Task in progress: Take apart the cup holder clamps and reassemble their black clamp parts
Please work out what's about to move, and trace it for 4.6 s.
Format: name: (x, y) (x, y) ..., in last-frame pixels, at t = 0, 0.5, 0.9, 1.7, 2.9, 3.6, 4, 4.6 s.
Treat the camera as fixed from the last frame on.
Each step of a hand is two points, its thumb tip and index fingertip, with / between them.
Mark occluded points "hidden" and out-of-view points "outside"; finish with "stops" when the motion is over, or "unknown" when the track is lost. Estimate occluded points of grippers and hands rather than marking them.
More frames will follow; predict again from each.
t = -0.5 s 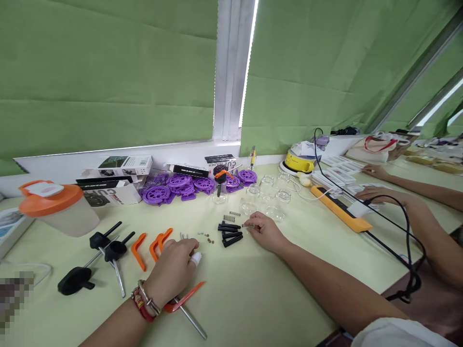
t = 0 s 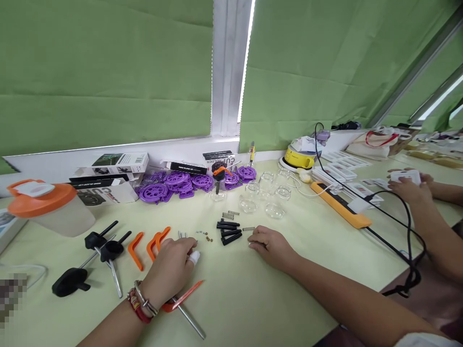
metal coil spring: (248, 229) (247, 233) (245, 231) (243, 230) (227, 215) (227, 214) (251, 237) (233, 212)
left hand: (195, 252)/(195, 261) (193, 253)/(196, 260) (194, 253)/(195, 261) (215, 276)/(224, 267) (223, 270)/(229, 264) (221, 265)/(230, 266) (225, 267)/(231, 264) (204, 225)/(211, 227)
right hand: (253, 244)/(248, 246) (249, 239)/(243, 241) (247, 237)/(240, 238) (242, 238)/(240, 238) (231, 218)/(230, 221) (233, 218)/(230, 221) (252, 240)/(249, 236) (242, 217)/(240, 219)

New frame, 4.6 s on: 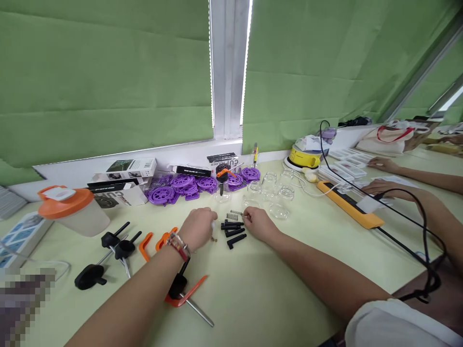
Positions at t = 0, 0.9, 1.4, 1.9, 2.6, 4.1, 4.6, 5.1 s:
black cap with metal spout: (178, 284) (178, 284) (178, 284) (178, 284) (183, 280) (189, 270) (193, 284) (190, 290)
orange lever: (187, 295) (187, 295) (187, 295) (187, 295) (198, 291) (181, 292) (179, 312) (172, 310)
thin metal rod: hidden hidden hidden hidden hidden hidden (196, 272) (189, 266)
left hand: (208, 225)/(215, 227) (211, 221)/(217, 220) (230, 218)/(234, 220) (225, 211)/(229, 214) (187, 287)/(183, 281) (197, 280)/(190, 278) (200, 298)/(199, 296) (187, 315)/(185, 310)
right hand: (245, 218)/(244, 219) (243, 217)/(239, 216) (243, 218)/(238, 219) (243, 218)/(238, 217) (208, 260)/(201, 254) (203, 280)/(203, 283) (197, 291)/(206, 270) (187, 256)/(191, 260)

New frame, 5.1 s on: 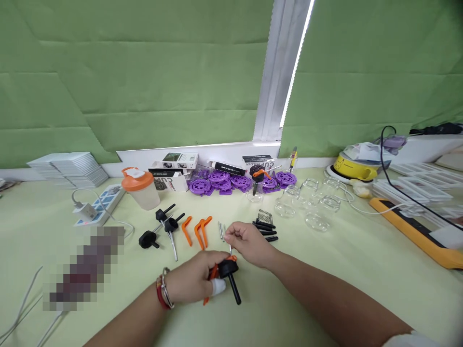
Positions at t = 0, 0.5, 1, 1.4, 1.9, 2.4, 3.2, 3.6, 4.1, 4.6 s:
black cap with metal spout: (227, 268) (214, 261) (208, 235) (229, 213) (222, 219) (149, 206) (150, 212) stops
orange lever: (212, 280) (199, 270) (199, 248) (192, 218) (182, 228) stops
thin metal rod: (230, 247) (213, 226) (210, 231) (208, 234) (208, 234) (208, 234) (208, 234) (208, 234) hidden hidden
black pump head with orange lever: (258, 173) (258, 173) (258, 173) (258, 173) (258, 173) (256, 174) (242, 208) (223, 267) (214, 255) (208, 245)
clear conical bottle: (255, 194) (255, 194) (255, 194) (255, 194) (255, 194) (254, 194) (235, 235) (222, 290) (217, 282) (213, 298)
small brass nozzle tip: hidden hidden hidden hidden hidden hidden hidden hidden (258, 230) (248, 227)
left hand: (224, 288)/(223, 283) (212, 278)/(216, 274) (211, 246)/(213, 241) (192, 224)/(192, 222) (212, 235)/(214, 217) (144, 217)/(144, 212) (160, 221)/(160, 222) (230, 298)/(232, 230) (225, 254)/(232, 243) (212, 229)/(225, 230)
right hand: (224, 239)/(227, 244) (221, 232)/(218, 236) (211, 235)/(207, 231) (232, 216)/(231, 207) (226, 222)/(222, 213) (256, 182)/(257, 168) (239, 225)/(236, 195) (226, 293)/(216, 259) (255, 216)/(261, 238) (248, 218)/(250, 232)

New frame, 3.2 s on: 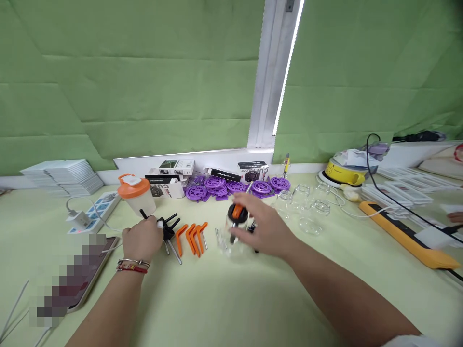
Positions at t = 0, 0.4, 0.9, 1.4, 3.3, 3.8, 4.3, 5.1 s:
black pump head with orange lever: (237, 213) (220, 272) (213, 259) (207, 249) (200, 239) stops
clear conical bottle: (231, 240) (219, 297) (216, 287) (212, 303) (205, 289) stops
left hand: (156, 227)/(156, 229) (225, 302)/(228, 235) (221, 259)/(228, 247) (208, 234)/(221, 235) (200, 228)/(211, 231) (199, 228)/(210, 232) (201, 229)/(210, 234) (198, 229)/(208, 230)
right hand: (234, 229)/(231, 201) (222, 298)/(212, 263) (249, 220)/(256, 243) (243, 223)/(245, 236) (256, 346)/(232, 340) unknown

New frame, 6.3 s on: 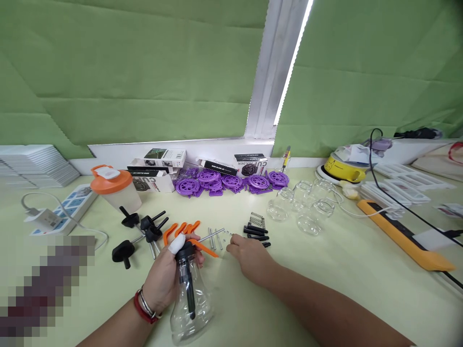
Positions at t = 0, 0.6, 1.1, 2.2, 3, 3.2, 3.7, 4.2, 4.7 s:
black pump head with orange lever: (185, 251) (185, 251) (184, 251) (184, 250) (184, 251) (184, 251) (183, 251) (184, 250) (172, 245)
clear conical bottle: (192, 307) (191, 308) (191, 307) (191, 306) (190, 307) (191, 307) (190, 306) (190, 306) (200, 282)
left hand: (187, 235)/(198, 237) (185, 235)/(198, 238) (185, 234)/(198, 234) (185, 234)/(198, 237) (184, 235)/(197, 234) (184, 235)/(197, 234) (184, 234)/(197, 234) (184, 234)/(196, 234) (173, 234)/(183, 228)
right hand: (244, 257)/(234, 256) (245, 257)/(235, 256) (240, 243)/(231, 241) (246, 250)/(243, 256) (247, 261)/(239, 259) (247, 262)/(239, 259) (244, 260)/(236, 257) (243, 252)/(238, 256) (219, 270)/(208, 265)

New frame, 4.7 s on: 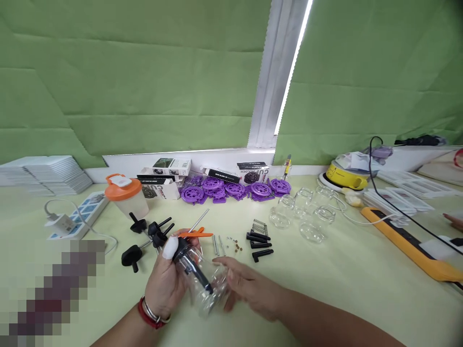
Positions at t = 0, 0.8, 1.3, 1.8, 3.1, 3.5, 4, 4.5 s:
black pump head with orange lever: (179, 249) (199, 267) (201, 268) hidden (194, 261) (206, 282) (214, 268) (214, 265)
clear conical bottle: (206, 282) (232, 277) (236, 278) (238, 283) (294, 231) stops
left hand: (181, 237)/(190, 232) (202, 249)/(203, 260) (206, 252)/(207, 264) unknown
right hand: (224, 272)/(213, 270) (249, 270)/(236, 249) (244, 305)/(233, 270) (252, 287)/(241, 257) (290, 255)/(300, 233) (241, 284)/(224, 273) (242, 270)/(239, 269) (239, 266)/(233, 257)

